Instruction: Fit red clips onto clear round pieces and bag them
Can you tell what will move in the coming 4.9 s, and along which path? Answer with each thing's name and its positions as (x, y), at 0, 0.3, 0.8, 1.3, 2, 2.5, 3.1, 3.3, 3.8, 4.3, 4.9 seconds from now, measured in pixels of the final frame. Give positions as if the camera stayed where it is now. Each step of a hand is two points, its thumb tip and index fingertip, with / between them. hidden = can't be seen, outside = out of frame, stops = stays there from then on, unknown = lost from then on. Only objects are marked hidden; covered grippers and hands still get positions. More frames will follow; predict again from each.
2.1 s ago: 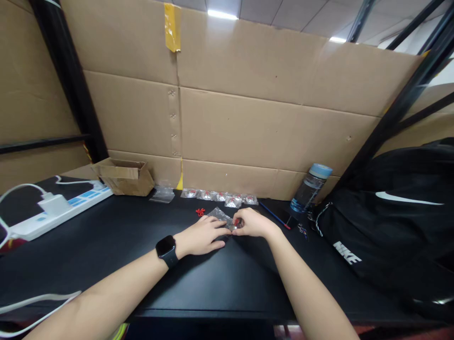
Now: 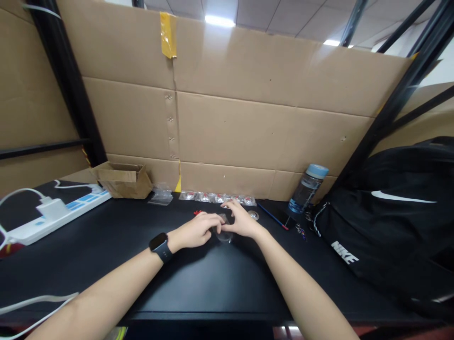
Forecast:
clear plastic bag: (224, 230) (225, 227) (220, 216) (221, 225) (221, 222) (222, 223) (221, 222) (218, 225) (218, 212) (218, 209) (226, 200)
clear round piece with red clips: (225, 234) (225, 230) (220, 219) (221, 231) (221, 223) (221, 224) (220, 224) (217, 226) (218, 212) (218, 208) (227, 199)
left hand: (206, 233)/(220, 236) (217, 225)/(219, 225) (215, 213)/(215, 217) (216, 220)/(218, 203) (219, 221)/(220, 221) (221, 228)/(222, 231) (215, 221)/(218, 222) (219, 226)/(216, 225) (213, 213)/(213, 216) (212, 212)/(213, 216) (213, 224)/(213, 210)
right hand: (223, 225)/(222, 207) (234, 228)/(227, 218) (227, 217)/(228, 220) (227, 224)/(228, 213) (226, 225)/(225, 224) (225, 229)/(225, 227) (226, 224)/(219, 215) (226, 223)/(218, 224) (221, 217)/(220, 215) (222, 214)/(223, 217) (231, 203)/(231, 202)

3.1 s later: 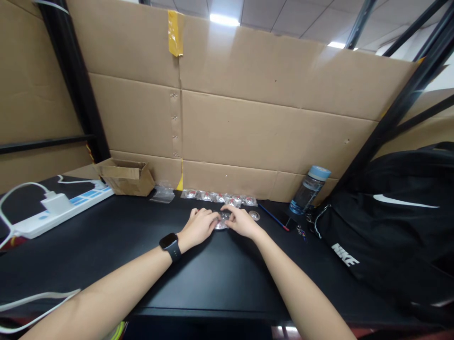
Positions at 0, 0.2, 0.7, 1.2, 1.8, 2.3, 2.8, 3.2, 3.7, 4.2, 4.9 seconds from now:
clear plastic bag: (223, 221) (220, 224) (220, 212) (220, 208) (228, 200) (230, 200) stops
clear round piece with red clips: (222, 223) (219, 225) (220, 212) (221, 207) (229, 199) stops
clear round piece: (254, 215) (254, 215) (254, 215) (254, 215) hidden hidden (246, 205) (253, 214) (251, 218) (245, 221) (241, 217)
clear round piece: hidden hidden hidden hidden hidden hidden hidden hidden (249, 222) (239, 226) (240, 227)
left hand: (217, 220)/(219, 221) (220, 225)/(218, 224) (215, 212)/(214, 215) (214, 211)/(214, 215) (215, 223)/(215, 209) (234, 267)/(245, 248) (211, 221)/(211, 210) (209, 219)/(216, 214) (207, 219)/(214, 222) (210, 221)/(218, 215) (215, 219)/(214, 223)
right hand: (227, 223)/(221, 214) (227, 222)/(219, 223) (223, 216)/(222, 214) (224, 213)/(225, 216) (233, 202)/(232, 202) (237, 198)/(234, 198) (243, 206)/(241, 205) (251, 217)/(248, 213) (251, 226)/(247, 219) (242, 230)/(238, 223) (237, 223)/(235, 219)

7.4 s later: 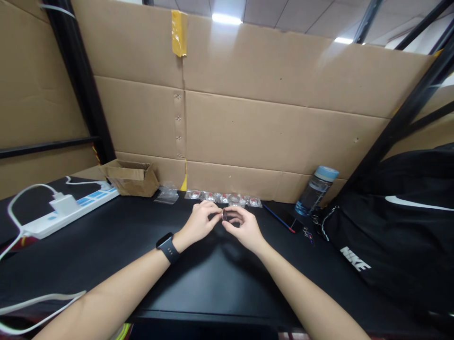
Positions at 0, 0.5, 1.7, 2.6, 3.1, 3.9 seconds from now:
small red clip: (221, 215) (220, 215) (219, 212) (222, 213) (223, 213) (226, 223)
left hand: (222, 215)/(225, 217) (221, 214)/(222, 216) (222, 212)/(224, 213) (221, 213)/(223, 212) (222, 213)/(223, 214) (221, 227)/(223, 218)
right hand: (224, 223)/(224, 210) (223, 223)/(224, 211) (224, 220)/(229, 214) (224, 218)/(227, 214) (227, 216)/(226, 219) (230, 219)/(229, 223)

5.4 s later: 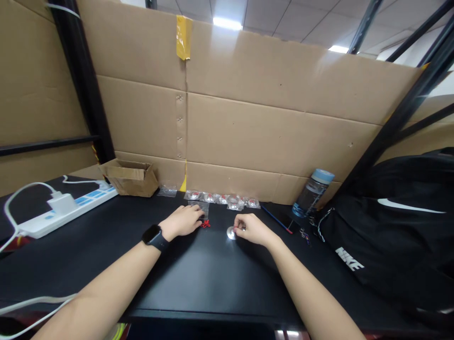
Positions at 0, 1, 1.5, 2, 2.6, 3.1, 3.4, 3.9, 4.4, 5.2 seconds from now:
clear round piece: hidden (246, 229) (244, 219) (237, 214) (230, 213) (227, 214) stops
small red clip: hidden hidden hidden (217, 211) (228, 216) (223, 213) (221, 212) (224, 214) (223, 216) (221, 219)
clear plastic bag: (201, 208) (191, 211) stops
left hand: (202, 221)/(206, 216) (209, 223)/(212, 227) (212, 215)/(214, 217) (217, 212)/(219, 212) (227, 214)/(229, 216) (224, 214)/(226, 215) (222, 213)/(224, 213) (223, 214)/(225, 216) (226, 223)/(230, 208) (224, 221)/(225, 222)
right hand: (238, 231)/(236, 231) (249, 237)/(242, 227) (245, 228)/(240, 214) (238, 221)/(234, 209) (229, 222)/(230, 207) (225, 223)/(230, 207) (225, 223)/(229, 213) (230, 218)/(229, 218) stops

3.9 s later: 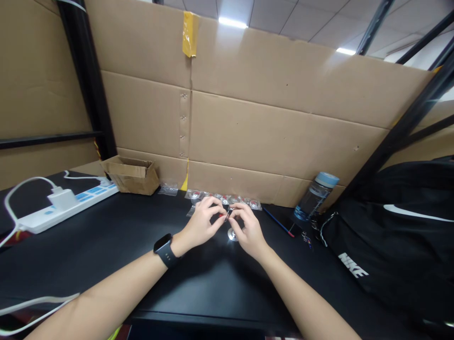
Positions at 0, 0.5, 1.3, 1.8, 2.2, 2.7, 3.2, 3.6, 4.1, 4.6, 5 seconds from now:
clear round piece: (233, 234) (233, 234) (233, 234) (232, 235) (236, 237) (230, 217) (228, 219) (228, 221) (229, 222) (229, 222) (230, 218)
clear round piece: (228, 213) (224, 216) (226, 214) (215, 211) (219, 212) (227, 217) (226, 219) (227, 221) (227, 222) (228, 222) (229, 218)
small red clip: hidden hidden hidden hidden (239, 235) (235, 216) stops
small red clip: (226, 215) (225, 217) (223, 220) (218, 216) (215, 212) (223, 218) (221, 221) (222, 222) (222, 224) (223, 224) (224, 220)
clear plastic bag: (192, 211) (192, 211) (192, 211) (192, 211) (192, 211) (192, 211) (196, 210) (199, 209) (213, 213) (210, 210) (209, 206)
left hand: (225, 215)/(227, 218) (227, 224)/(232, 209) (226, 222)/(226, 223) (213, 209)/(214, 211) (216, 211)/(217, 214) (226, 216)/(227, 218) (219, 223)/(221, 211) (188, 212)/(191, 197) (199, 214)/(217, 212) (204, 209)/(213, 209) (204, 198)/(210, 195)
right hand: (232, 219)/(230, 219) (232, 221)/(231, 221) (231, 221)/(229, 221) (230, 237)/(227, 237) (239, 234)/(239, 236) (233, 218)/(232, 213) (226, 230)/(225, 211) (226, 232)/(224, 213) (227, 234)/(224, 215) (227, 234)/(225, 215) (228, 230)/(226, 210)

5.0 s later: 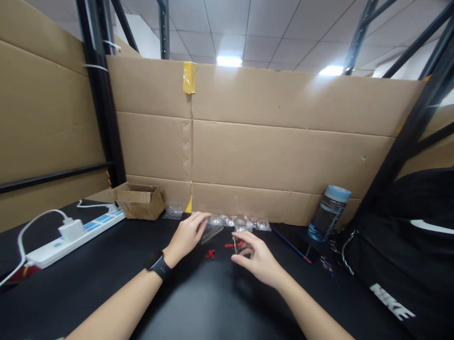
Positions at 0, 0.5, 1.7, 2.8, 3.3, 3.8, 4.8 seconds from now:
clear round piece: (235, 245) (239, 246) (253, 239) (257, 270) (249, 266) (249, 268) (239, 267)
clear round piece: (234, 245) (237, 246) (252, 239) (255, 272) (247, 268) (248, 270) (238, 268)
small red clip: (240, 245) (243, 244) (258, 238) (260, 264) (252, 260) (251, 262) (243, 264)
small red clip: (229, 246) (230, 247) (247, 242) (253, 278) hidden hidden hidden
clear plastic bag: (212, 231) (223, 245) (240, 243) (236, 253) (233, 253) (234, 257) (231, 256)
left hand: (207, 222)/(213, 218) (220, 237)/(229, 236) (232, 251)/(237, 250) (239, 284)/(248, 276) (237, 289)/(246, 268) (232, 288)/(244, 278) (228, 290)/(244, 283)
right hand: (233, 259)/(231, 234) (236, 261)/(232, 235) (251, 251)/(246, 236) (265, 291)/(252, 264) (253, 284)/(247, 264) (250, 284)/(247, 269) (245, 274)/(237, 265)

